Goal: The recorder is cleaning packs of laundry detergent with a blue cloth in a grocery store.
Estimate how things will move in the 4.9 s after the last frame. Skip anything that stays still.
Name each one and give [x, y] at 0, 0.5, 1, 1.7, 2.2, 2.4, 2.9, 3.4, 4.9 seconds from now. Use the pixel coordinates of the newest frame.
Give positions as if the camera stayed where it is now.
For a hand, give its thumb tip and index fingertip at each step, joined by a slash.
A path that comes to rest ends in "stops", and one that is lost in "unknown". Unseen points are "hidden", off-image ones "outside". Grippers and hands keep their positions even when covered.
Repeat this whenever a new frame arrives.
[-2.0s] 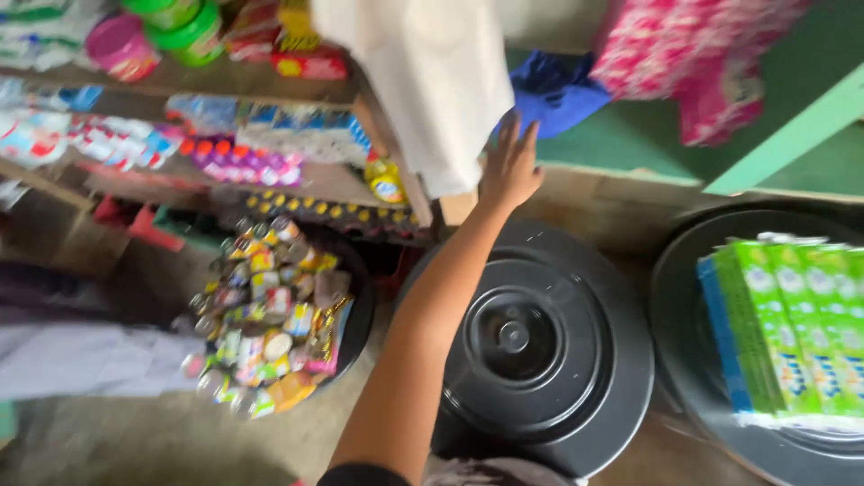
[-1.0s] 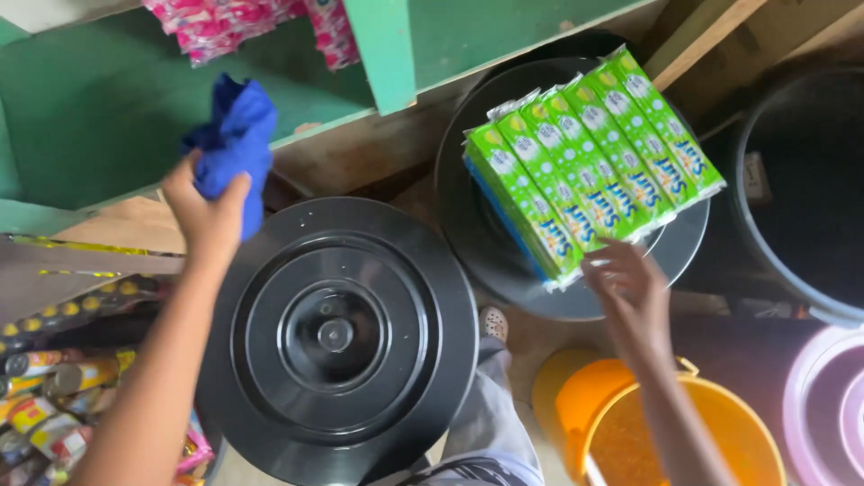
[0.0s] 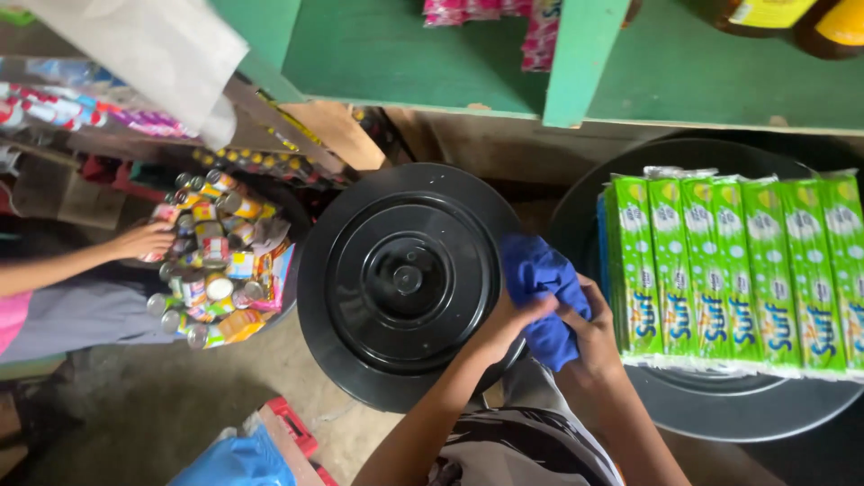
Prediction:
blue cloth: [544, 297] [549, 302] [495, 319] [564, 312] [582, 321] [582, 327] [575, 329] [567, 329] [447, 182]
green Surf detergent bar pack: [636, 267] [636, 267] [636, 267] [636, 267] [636, 267] [636, 267] [636, 267] [622, 250] [478, 297]
left hand: [541, 287]/[528, 262] [542, 299]/[538, 281] [501, 320]/[481, 293] [579, 314]/[556, 291] [597, 313]/[572, 300] [599, 319]/[573, 308] [589, 315]/[570, 307] [576, 309]/[567, 305] [472, 220]/[461, 189]
right hand: [554, 303]/[560, 274] [593, 467]/[540, 398] outside/[579, 393] [632, 352]/[621, 354] [617, 364]/[602, 364] [640, 355]/[625, 362] [626, 348]/[654, 348] [609, 325]/[654, 314] [514, 282]/[471, 322]

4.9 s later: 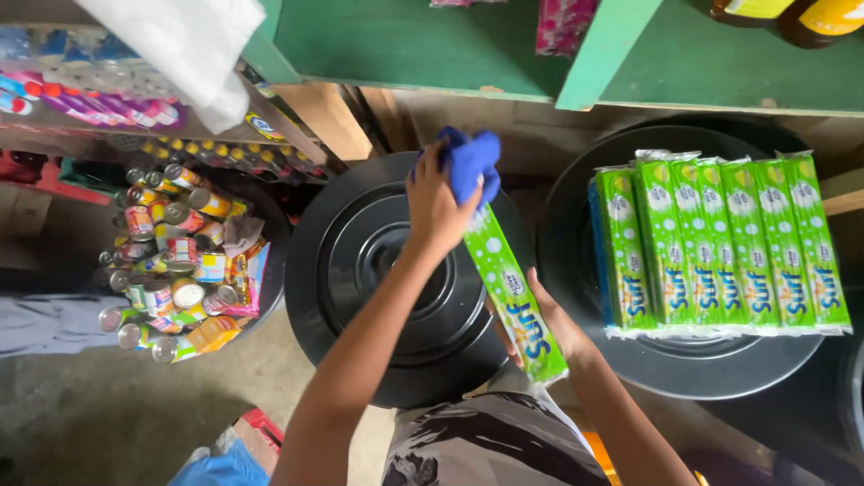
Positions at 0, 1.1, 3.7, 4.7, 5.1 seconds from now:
blue cloth: [467, 165] [448, 179] [365, 212] [358, 220] [360, 212]
green Surf detergent bar pack: [505, 281] [461, 164] [419, 247] [408, 252] [410, 244]
left hand: [496, 203]/[484, 171] [492, 196]/[438, 148] [384, 210]/[377, 191] [374, 220]/[360, 207] [385, 214]/[377, 204]
right hand: [535, 265]/[492, 308] [496, 180]/[459, 184] outside [481, 341]/[525, 242] unknown

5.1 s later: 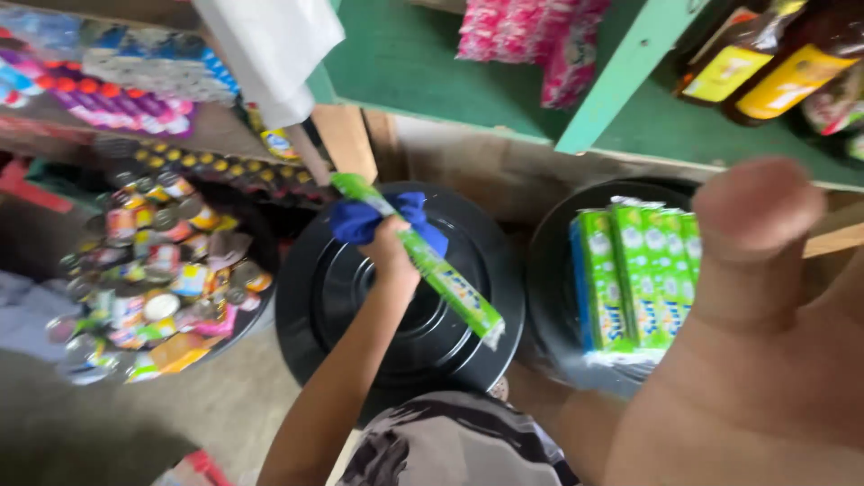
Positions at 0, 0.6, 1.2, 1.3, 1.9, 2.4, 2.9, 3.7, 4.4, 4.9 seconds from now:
blue cloth: [383, 223] [395, 189] [492, 230] [493, 276] [368, 196] [400, 274] [357, 268] [370, 261] [463, 250] [532, 276]
green Surf detergent bar pack: [419, 258] [420, 213] [487, 222] [468, 211] [398, 243] [415, 145] [376, 81] [375, 65] [365, 66] [365, 66]
left hand: [407, 225]/[398, 216] [400, 176]/[409, 167] [504, 255]/[503, 206] [515, 286]/[516, 241] [382, 195]/[380, 192] [407, 273]/[402, 262] [364, 250]/[360, 252] [372, 237]/[362, 238] [425, 215]/[450, 221] [501, 238]/[521, 248]

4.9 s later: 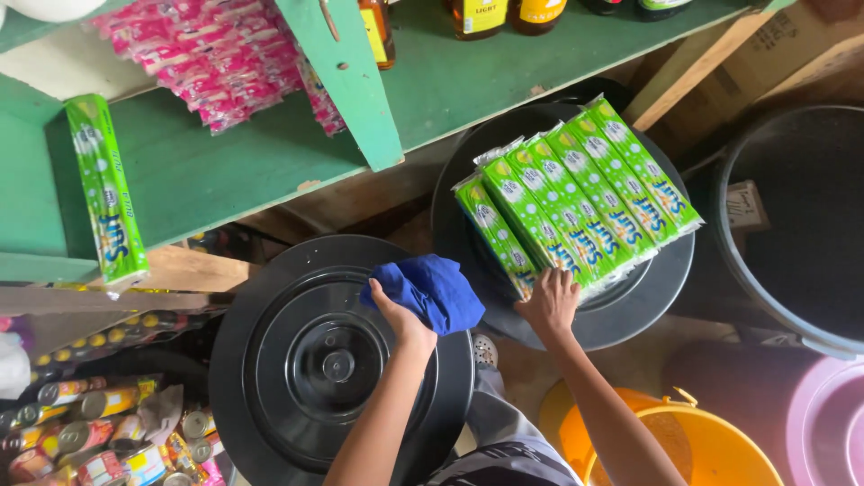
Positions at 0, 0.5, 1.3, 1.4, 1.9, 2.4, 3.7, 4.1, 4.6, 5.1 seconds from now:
blue cloth: [429, 293] [511, 284] [302, 273] [244, 274] [137, 320] [309, 369] [285, 334] [234, 374] [233, 375] [257, 362]
green Surf detergent bar pack: [497, 236] [480, 247] [372, 323] [352, 341] [278, 354] [305, 308] [253, 361] [193, 275] [150, 213] [144, 185]
left hand: [372, 280]/[406, 265] [497, 314]/[491, 273] [348, 303]/[323, 271] [285, 282]/[240, 256] [159, 331]/[111, 306] [344, 425]/[329, 378] [211, 325]/[239, 311] [202, 360]/[217, 350] [196, 368]/[216, 355] [216, 355]/[236, 344]
right hand: [524, 298]/[546, 273] [503, 327]/[509, 304] [391, 405]/[399, 365] [378, 421]/[387, 379] [309, 425]/[284, 362] [352, 335]/[317, 369] [305, 403]/[301, 397] [234, 322]/[235, 316] [189, 283]/[204, 242] [192, 253]/[198, 201]

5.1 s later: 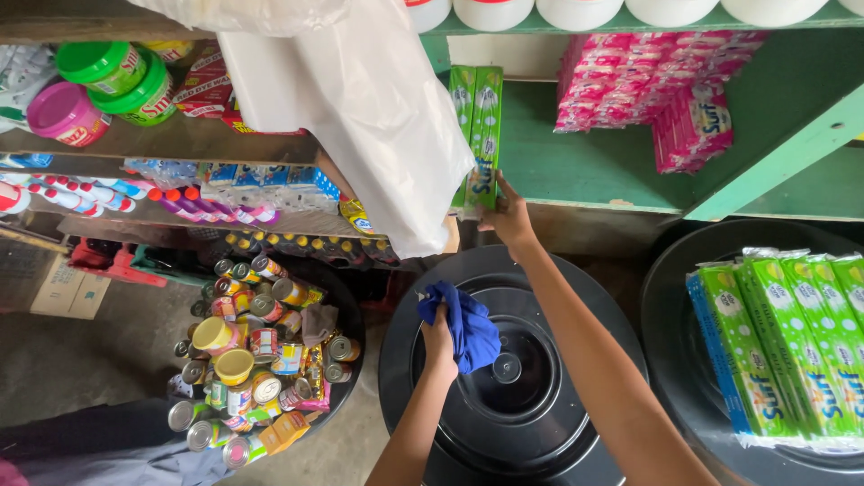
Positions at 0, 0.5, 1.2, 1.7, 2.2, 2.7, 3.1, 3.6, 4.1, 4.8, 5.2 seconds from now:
blue cloth: [462, 325] [468, 326] [558, 324] [567, 333] [647, 327] [678, 374] [660, 370] [639, 377] [631, 373] [797, 385] [594, 270]
green Surf detergent bar pack: [483, 142] [487, 165] stops
green Surf detergent bar pack: [744, 351] [744, 351] [744, 351] [744, 351] [744, 351] [744, 351] [744, 351] [744, 351] [749, 339] [745, 324] [698, 377]
left hand: [441, 301]/[445, 300] [433, 299]/[455, 293] [509, 315]/[518, 301] [548, 339]/[543, 335] [643, 328]/[613, 311] [670, 369]/[649, 335] [645, 341]/[648, 349] [625, 351]/[625, 356] [613, 350]/[620, 354] [773, 401]/[779, 372] [601, 295]/[612, 276]
right hand: [479, 209]/[501, 172] [495, 224]/[511, 205] [587, 320]/[577, 305] [588, 305]/[575, 302] [654, 287]/[629, 285] [675, 324]/[662, 308] [734, 420]/[718, 427] [731, 418]/[717, 428] [759, 432]/[739, 420] [741, 419]/[742, 401] [701, 456]/[702, 430]

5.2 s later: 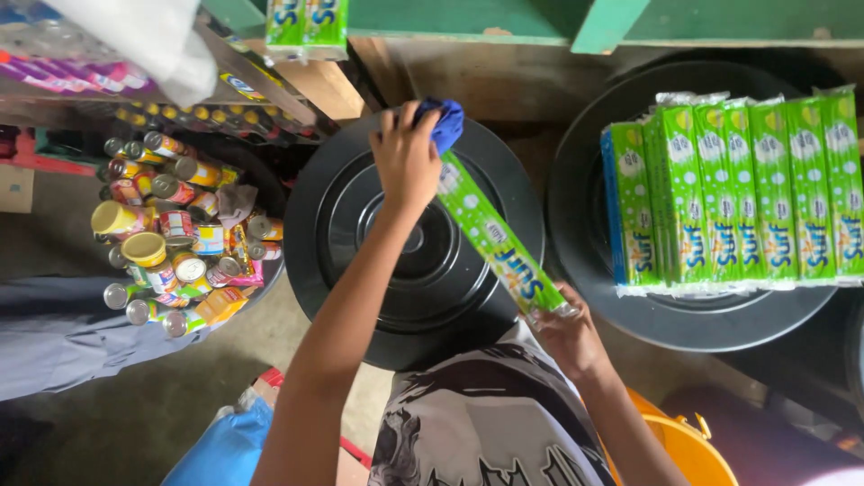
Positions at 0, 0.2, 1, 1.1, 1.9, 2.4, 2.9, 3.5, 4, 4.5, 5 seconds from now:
blue cloth: [440, 124] [508, 254] [340, 197] [335, 183] [396, 222] [432, 324] [389, 282] [352, 224] [324, 206] [343, 199] [350, 204]
green Surf detergent bar pack: [494, 232] [449, 215] [423, 272] [417, 259] [434, 207] [446, 205] [402, 129] [395, 86] [387, 39] outside outside
left hand: [450, 155]/[460, 131] [473, 260]/[484, 243] [353, 194]/[361, 178] [345, 181]/[356, 163] [412, 264]/[379, 232] [449, 352]/[425, 327] [400, 276]/[388, 245] [349, 199]/[356, 194] [311, 183]/[319, 177] [332, 177]/[339, 175] [336, 182]/[342, 183]
right hand: [537, 312]/[546, 290] [508, 316]/[513, 291] [452, 352]/[472, 296] [441, 352]/[462, 295] [491, 298]/[423, 290] [495, 279]/[441, 270] [400, 227]/[414, 197] [388, 124]/[388, 114] [370, 122]/[405, 80] [383, 91]/[402, 30] [375, 74]/[395, 14]

